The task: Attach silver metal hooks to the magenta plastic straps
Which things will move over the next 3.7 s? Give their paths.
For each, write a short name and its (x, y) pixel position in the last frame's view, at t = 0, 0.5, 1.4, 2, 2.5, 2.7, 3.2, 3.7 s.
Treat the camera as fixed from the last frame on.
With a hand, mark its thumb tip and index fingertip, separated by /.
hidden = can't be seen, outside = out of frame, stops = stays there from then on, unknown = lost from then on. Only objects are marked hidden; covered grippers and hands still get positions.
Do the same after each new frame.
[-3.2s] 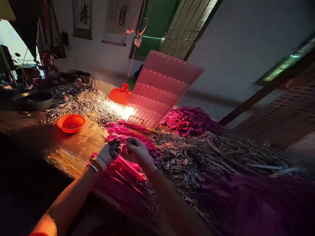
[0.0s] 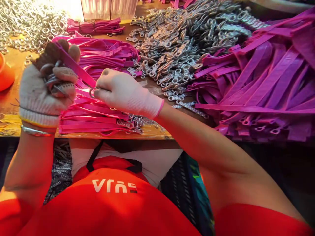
bunch of silver metal hooks: (55, 81) (93, 121) hidden hidden hidden (84, 99) (92, 104) (89, 113)
magenta plastic strap: (80, 71) (114, 90) (105, 93) (108, 93) (87, 93) hidden hidden hidden
silver metal hook: (93, 93) (109, 104) (115, 92) (118, 85) (119, 95) hidden hidden hidden
left hand: (53, 54)/(70, 42) (104, 102)/(107, 110) (114, 97)/(113, 100) (106, 99)/(110, 104) (74, 84)/(76, 89) (91, 82)/(99, 86) (95, 89)/(99, 82) (91, 97)/(93, 92)
right hand: (91, 88)/(101, 95) (114, 106)/(105, 101) (121, 90)/(116, 86) (117, 101)/(121, 97) (116, 85)/(121, 88) (125, 73)/(126, 69) (126, 77)/(126, 77) (130, 82)/(127, 77)

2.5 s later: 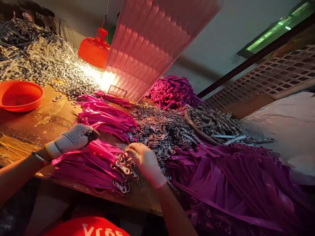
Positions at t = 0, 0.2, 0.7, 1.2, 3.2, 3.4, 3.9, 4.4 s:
bunch of silver metal hooks: hidden (101, 151) (104, 157) (101, 166) (120, 185) (133, 160) (106, 136) (96, 130)
left hand: (99, 138)/(98, 142) (112, 142)/(115, 146) (112, 147)/(117, 143) (108, 154)/(112, 151) (132, 175)/(135, 172) (137, 158)/(135, 162) (116, 126)/(115, 128) (102, 119)/(103, 123)
right hand: (125, 147)/(127, 149) (130, 134)/(131, 131) (129, 137)/(129, 136) (132, 142)/(130, 137) (138, 171)/(136, 158) (140, 156)/(135, 156) (125, 122)/(120, 125) (107, 114)/(107, 118)

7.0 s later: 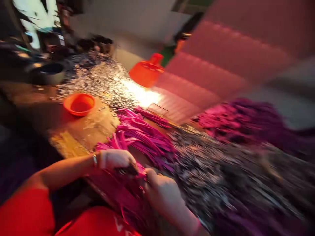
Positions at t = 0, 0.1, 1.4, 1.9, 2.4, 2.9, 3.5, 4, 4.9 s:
bunch of silver metal hooks: hidden hidden (151, 166) (144, 172) (146, 176) (144, 170) (124, 140) hidden hidden
magenta plastic strap: hidden hidden hidden hidden hidden hidden (135, 151) (128, 147) (152, 158)
silver metal hook: hidden hidden hidden hidden (157, 169) (146, 150) (137, 134) (132, 139) hidden
left hand: (131, 166)/(136, 167) (127, 156)/(133, 157) (158, 160)/(162, 158) (154, 165)/(157, 162) (159, 170)/(153, 176) (154, 163)/(148, 170) (129, 135)/(130, 134) unknown
right hand: (145, 179)/(148, 181) (147, 178)/(152, 179) (166, 164)/(165, 156) (165, 168)/(161, 164) (165, 170)/(161, 159) (154, 166)/(150, 166) (137, 136)/(136, 137) (134, 140)/(134, 145) (152, 173)/(149, 166)

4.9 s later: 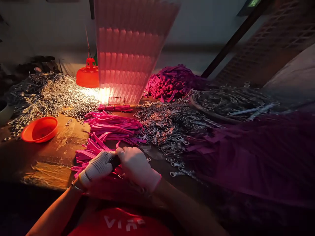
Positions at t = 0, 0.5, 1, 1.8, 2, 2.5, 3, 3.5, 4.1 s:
bunch of silver metal hooks: hidden hidden hidden (118, 153) (118, 153) (113, 160) (109, 158) (93, 146) (91, 144)
magenta plastic strap: (118, 146) (132, 149) (114, 153) hidden hidden hidden hidden hidden hidden
silver metal hook: hidden hidden hidden hidden hidden (122, 152) (112, 143) (104, 135) (105, 146)
left hand: (118, 161)/(119, 165) (122, 161)/(119, 168) (95, 148)/(99, 141) (124, 146)/(124, 137) (124, 147)/(124, 138) (119, 151)/(119, 157) (115, 151)/(113, 158) (94, 137)/(98, 137) (94, 139)/(96, 135)
right hand: (122, 158)/(119, 153) (126, 165)/(125, 161) (132, 158)/(137, 157) (131, 146)/(126, 141) (124, 148)/(119, 143) (124, 152)/(117, 147) (119, 150)/(119, 155) (102, 135)/(106, 138) (104, 143)/(106, 149)

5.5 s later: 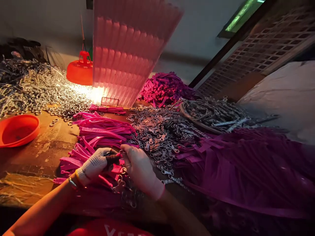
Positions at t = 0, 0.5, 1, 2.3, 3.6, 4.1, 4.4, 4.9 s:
bunch of silver metal hooks: (111, 162) hidden hidden (110, 174) hidden (113, 151) hidden hidden
magenta plastic strap: (118, 155) (121, 162) (109, 162) hidden hidden hidden hidden hidden
silver metal hook: (121, 153) (125, 156) (129, 160) hidden hidden hidden hidden hidden
magenta plastic strap: hidden hidden hidden hidden (124, 134) (115, 160) (115, 167) (114, 168)
left hand: (119, 155)/(118, 162) (118, 165)/(120, 170) (96, 160)/(101, 156) (119, 165)/(120, 168) (129, 132)/(127, 135) (118, 146)/(117, 151) (115, 164)/(115, 166) (113, 163)/(115, 166)
right hand: (123, 154)/(120, 147) (124, 167)/(128, 164) (136, 153)/(138, 156) (123, 163)/(121, 153) (133, 148)/(130, 144) (124, 151)/(120, 147) (122, 159)/(118, 155) (119, 162)/(120, 159)

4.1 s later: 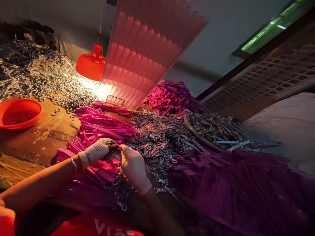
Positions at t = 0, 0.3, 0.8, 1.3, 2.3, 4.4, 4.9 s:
magenta plastic strap: (112, 159) (111, 167) (110, 167) (104, 158) hidden hidden hidden
magenta plastic strap: hidden hidden hidden hidden hidden (116, 169) (116, 160)
left hand: (118, 146)/(116, 151) (112, 163)/(112, 165) (110, 162)/(111, 165) (91, 140)/(95, 140) (107, 179)/(108, 180) (115, 164)/(114, 166) (111, 169)/(112, 172)
right hand: (123, 152)/(119, 147) (119, 160)/(116, 155) (116, 162)/(117, 159) (123, 164)/(125, 167) (112, 179)/(106, 170) (122, 160)/(118, 156) (121, 169)/(121, 167)

